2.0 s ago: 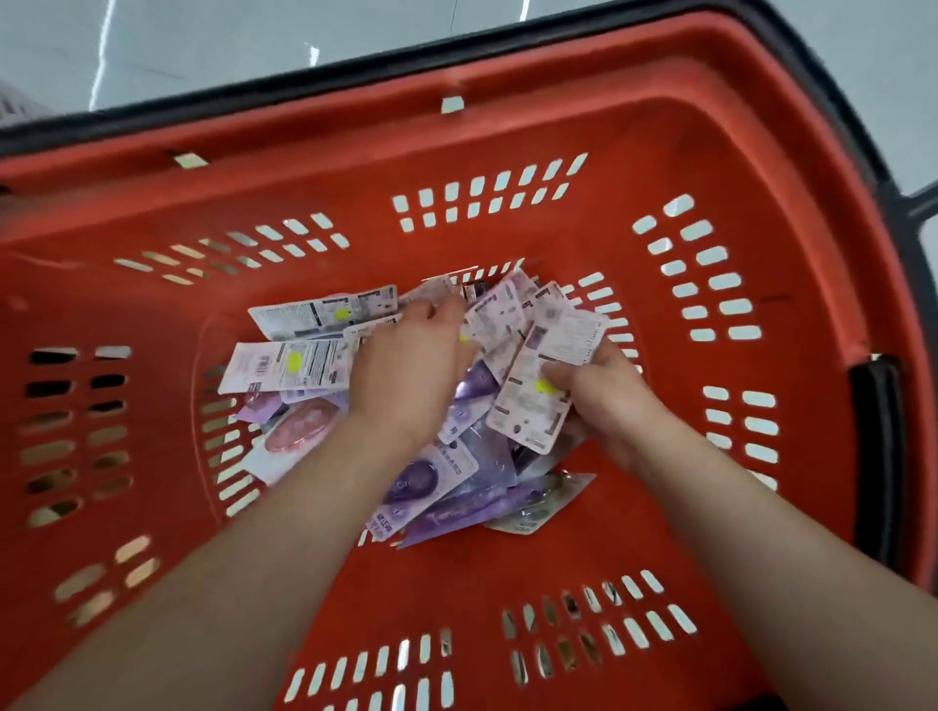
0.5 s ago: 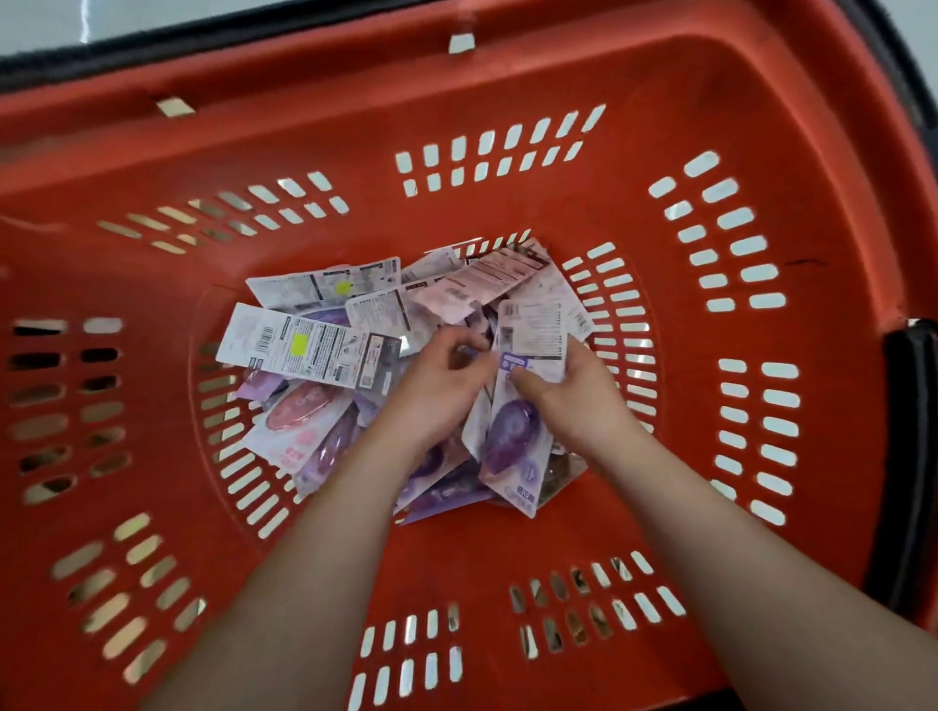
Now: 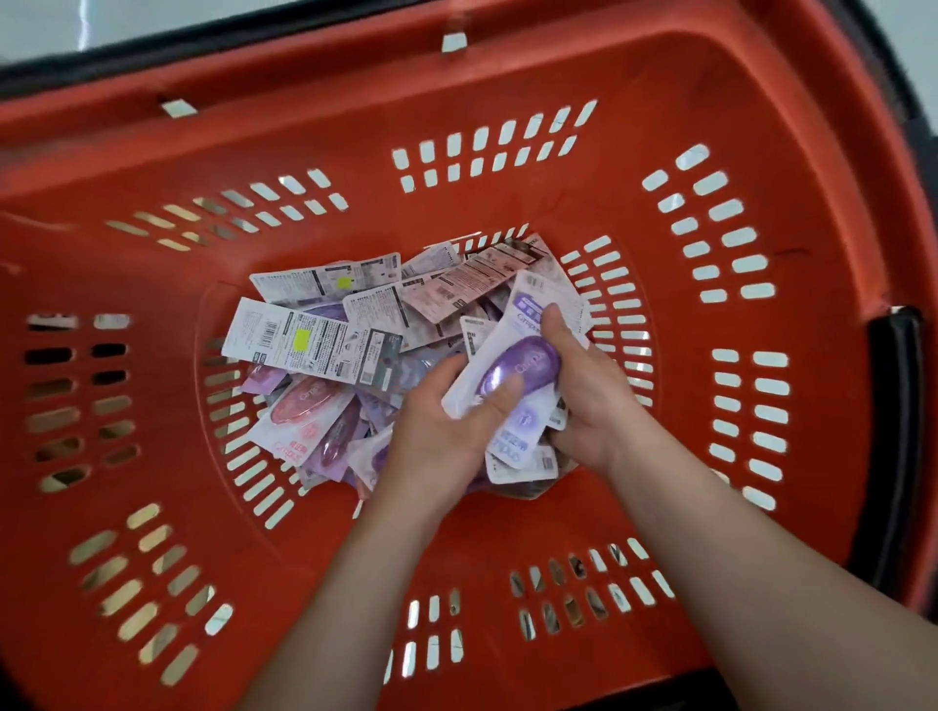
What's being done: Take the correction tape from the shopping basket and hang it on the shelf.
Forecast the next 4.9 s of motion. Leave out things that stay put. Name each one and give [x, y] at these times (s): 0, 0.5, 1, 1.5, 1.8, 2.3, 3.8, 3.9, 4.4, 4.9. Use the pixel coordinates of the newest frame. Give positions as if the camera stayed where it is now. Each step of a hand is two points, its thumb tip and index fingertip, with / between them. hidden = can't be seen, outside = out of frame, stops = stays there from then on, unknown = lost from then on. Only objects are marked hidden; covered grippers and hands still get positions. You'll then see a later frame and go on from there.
slim purple correction tape pack: hidden [500, 267] [435, 318] hidden hidden hidden hidden hidden hidden hidden
purple Campus correction tape pack: [513, 369] [550, 359] [572, 381] hidden hidden hidden hidden hidden hidden hidden
purple Campus correction tape pack: [523, 460] [535, 446] [584, 520] hidden hidden hidden hidden hidden hidden hidden
green Campus correction tape pack: [559, 301] [588, 279] [577, 246] hidden hidden hidden hidden hidden hidden hidden
left hand: [511, 375]/[509, 361] [492, 316]/[513, 288] [374, 375]/[397, 312] unknown
right hand: [542, 307]/[513, 330] [537, 327]/[538, 320] [549, 342]/[608, 224] unknown

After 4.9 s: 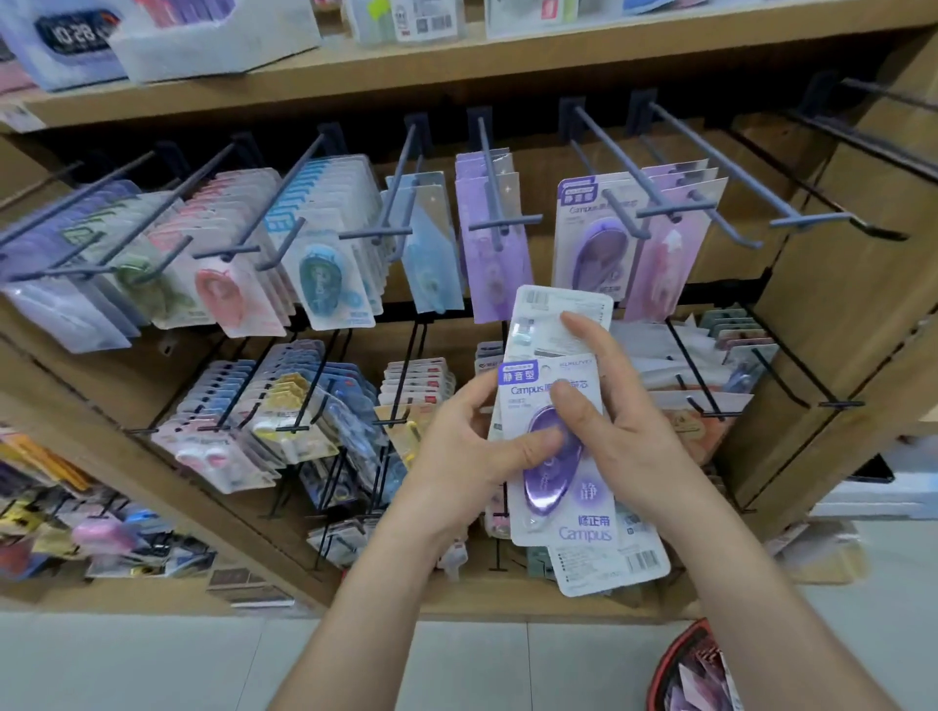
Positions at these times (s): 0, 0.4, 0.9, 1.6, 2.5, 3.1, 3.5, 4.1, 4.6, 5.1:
purple Campus correction tape pack: [555, 452] [480, 430] [531, 417] [652, 304] [664, 293] [591, 222] [615, 198] stops
purple Campus correction tape pack: [613, 553] [591, 493] [649, 493] [735, 503] [721, 493] [691, 465] [686, 483] [692, 495] [637, 426] [580, 377]
green Campus correction tape pack: [560, 323] [481, 323] [627, 398] [664, 450] [653, 441] [646, 385] [616, 390] [591, 432] [506, 380] [503, 406]
left hand: [562, 436]/[545, 375] [481, 414]/[480, 389] [538, 408]/[517, 372] [639, 302]/[599, 212] [631, 294]/[605, 239] [574, 269]/[556, 225] [643, 418]/[622, 324] [564, 406]/[584, 349] [518, 399]/[549, 383] [529, 368]/[540, 383]
right hand: [555, 388]/[562, 319] [554, 385]/[561, 331] [633, 344]/[606, 347] [696, 326]/[653, 383] [664, 326]/[632, 353] [670, 350]/[712, 295] [641, 341]/[621, 322] [621, 374]/[611, 345] [666, 350]/[639, 343] [591, 374]/[576, 378]

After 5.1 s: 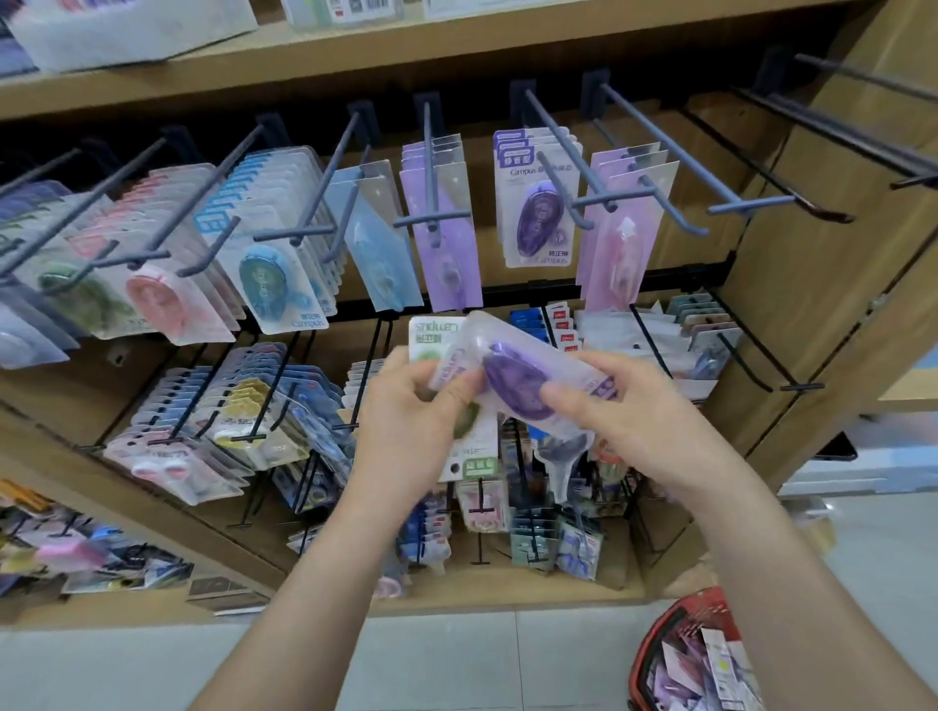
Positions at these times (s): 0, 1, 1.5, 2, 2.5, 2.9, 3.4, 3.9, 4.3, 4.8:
purple Campus correction tape pack: [525, 377] [476, 353] [514, 376] [554, 321] [564, 314] [548, 278] [532, 216] [544, 212] stops
green Campus correction tape pack: [454, 408] [476, 427] [532, 310] [613, 393] [609, 405] [617, 317] [628, 343] [516, 359] [320, 478] [29, 481]
left hand: [481, 367]/[491, 382] [416, 309]/[438, 303] [493, 348]/[492, 297] [563, 220]/[572, 220] [564, 215]/[580, 213] [554, 304]/[526, 251] [530, 250]/[511, 227] [460, 398]/[460, 367] [310, 406]/[322, 414] [22, 412]/[10, 417]
right hand: [539, 372]/[528, 376] [511, 405]/[502, 384] [564, 359]/[578, 385] [596, 339]/[600, 362] [600, 331]/[609, 368] [605, 311]/[613, 343] [625, 348]/[661, 304] [556, 315]/[554, 314] [306, 434]/[344, 428] [108, 443]/[100, 466]

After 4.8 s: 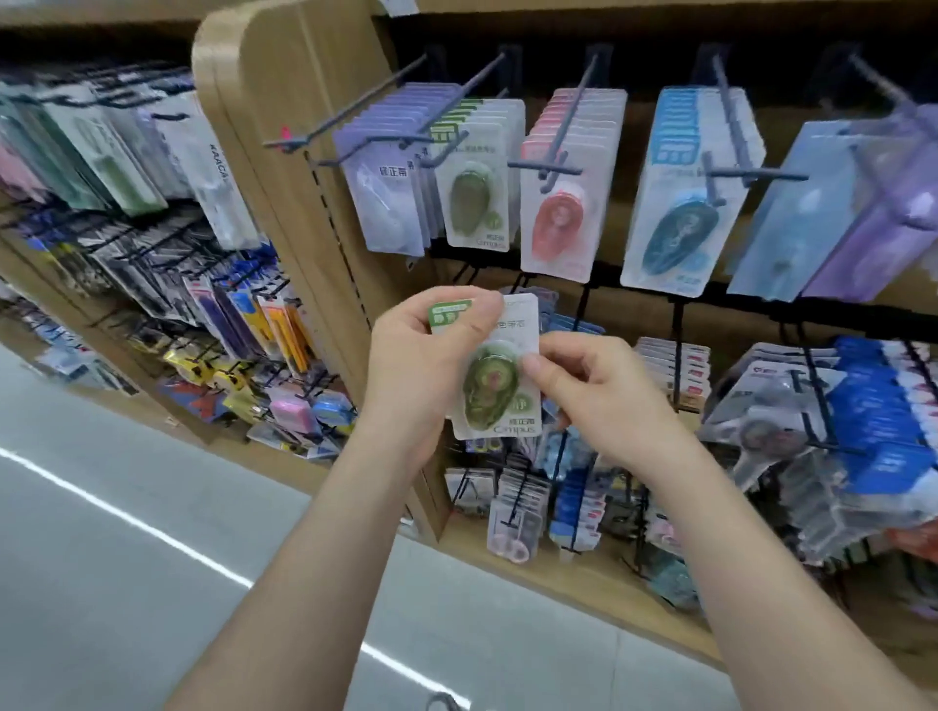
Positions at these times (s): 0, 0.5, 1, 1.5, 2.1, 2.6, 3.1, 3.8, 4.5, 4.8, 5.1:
green Campus correction tape pack: [491, 367] [419, 246] [432, 233] [457, 196] [461, 175] hidden hidden hidden hidden hidden hidden
left hand: [489, 299]/[497, 303] [421, 172]/[414, 178] [415, 169]/[429, 162] [462, 220]/[440, 177] [444, 323]/[461, 313] [641, 629]/[657, 643] outside outside outside outside outside
right hand: [524, 350]/[506, 369] [451, 288]/[441, 296] [457, 275]/[456, 288] [496, 259]/[489, 246] [630, 436]/[616, 421] outside outside outside outside outside outside

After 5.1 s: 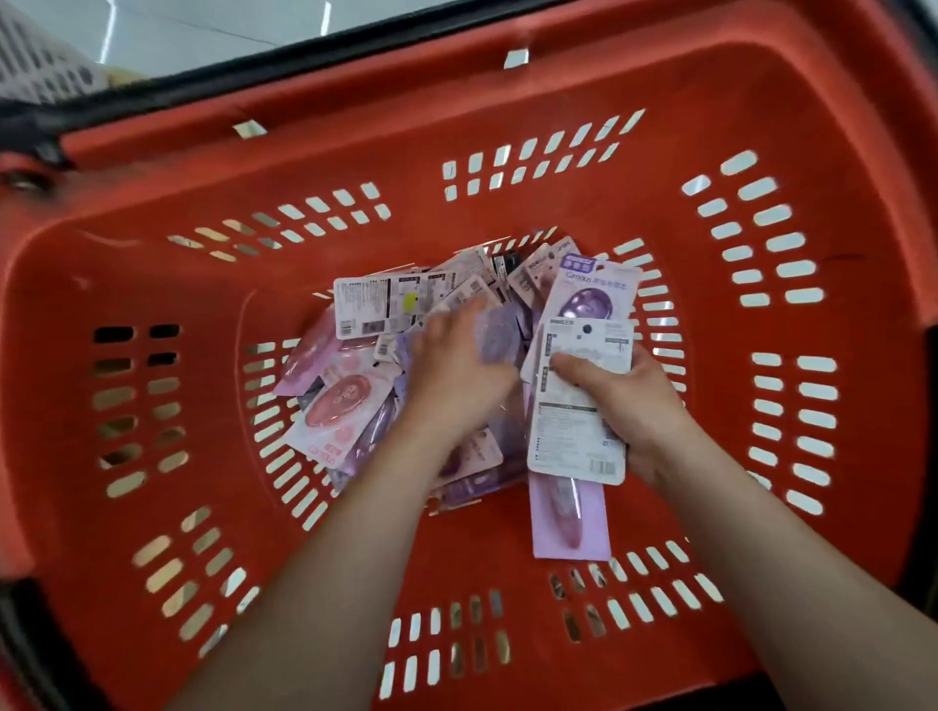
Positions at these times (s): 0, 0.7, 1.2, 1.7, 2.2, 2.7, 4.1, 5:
lavender correction tape pack: [498, 334] [412, 509] hidden hidden hidden hidden hidden hidden
slim pink correction tape pack: [569, 510] [504, 471] hidden hidden hidden hidden hidden hidden
purple Campus correction tape pack: [586, 305] [653, 238] hidden hidden hidden hidden hidden hidden
white-backed correction tape pack: [580, 399] [594, 361] outside hidden hidden hidden hidden hidden
left hand: [525, 371]/[489, 293] [384, 509]/[454, 463] unknown
right hand: [552, 363]/[563, 343] [582, 302]/[578, 276] outside unknown

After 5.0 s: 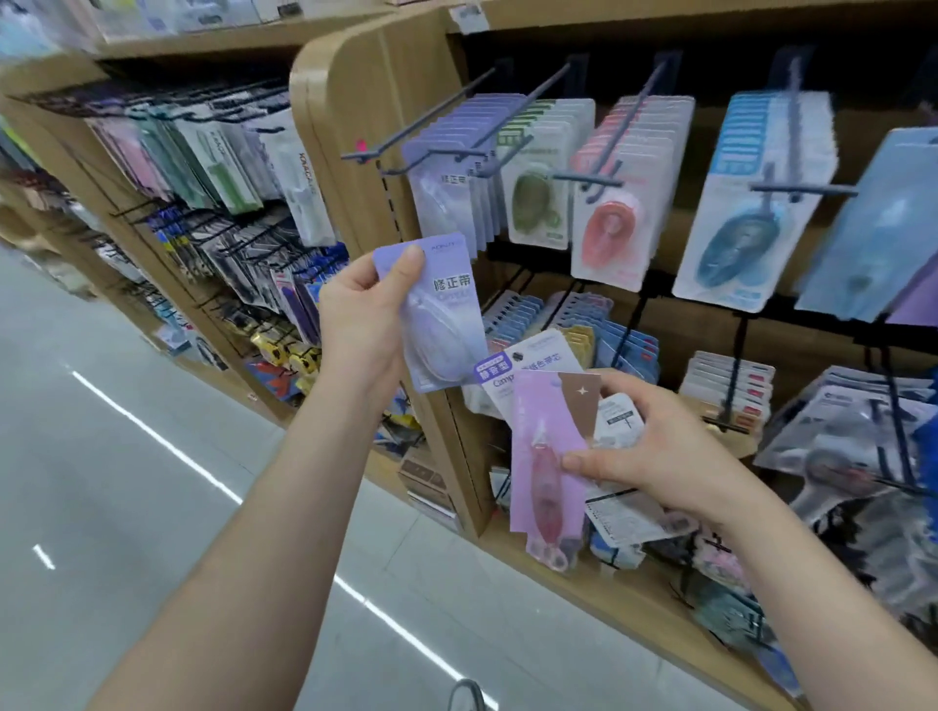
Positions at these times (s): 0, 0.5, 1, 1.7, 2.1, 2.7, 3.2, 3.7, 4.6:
lavender correction tape pack: [435, 312] [376, 214] [404, 195] [422, 193] [415, 188] stops
slim pink correction tape pack: [551, 457] [427, 360] [438, 327] [470, 321] [472, 307] [399, 294] [399, 265] [377, 255] [405, 352]
purple Campus correction tape pack: [525, 367] [425, 276] [436, 247] [481, 247] [493, 237] [477, 274] [433, 294] [402, 327] [457, 335]
white-backed correction tape pack: [627, 476] [483, 383] [487, 349] [501, 360] [497, 352] [488, 356] [464, 372] [543, 349] [493, 352]
purple Campus correction tape pack: hidden hidden hidden hidden hidden [436, 365] [417, 395] hidden hidden
left hand: [417, 256]/[427, 261] [387, 167]/[383, 164] [408, 208]/[400, 185] [446, 210]/[420, 186] [445, 239]/[442, 218] [415, 292]/[406, 241] [441, 285]/[447, 283] [405, 292]/[403, 283] [452, 352]/[448, 310]
right hand: [557, 464]/[556, 386] [437, 368]/[443, 308] [441, 332]/[456, 275] [477, 327]/[498, 303] [473, 307]/[500, 293] [467, 315]/[513, 255] [448, 330]/[458, 311] [573, 293]/[560, 296] [464, 314]/[471, 301]

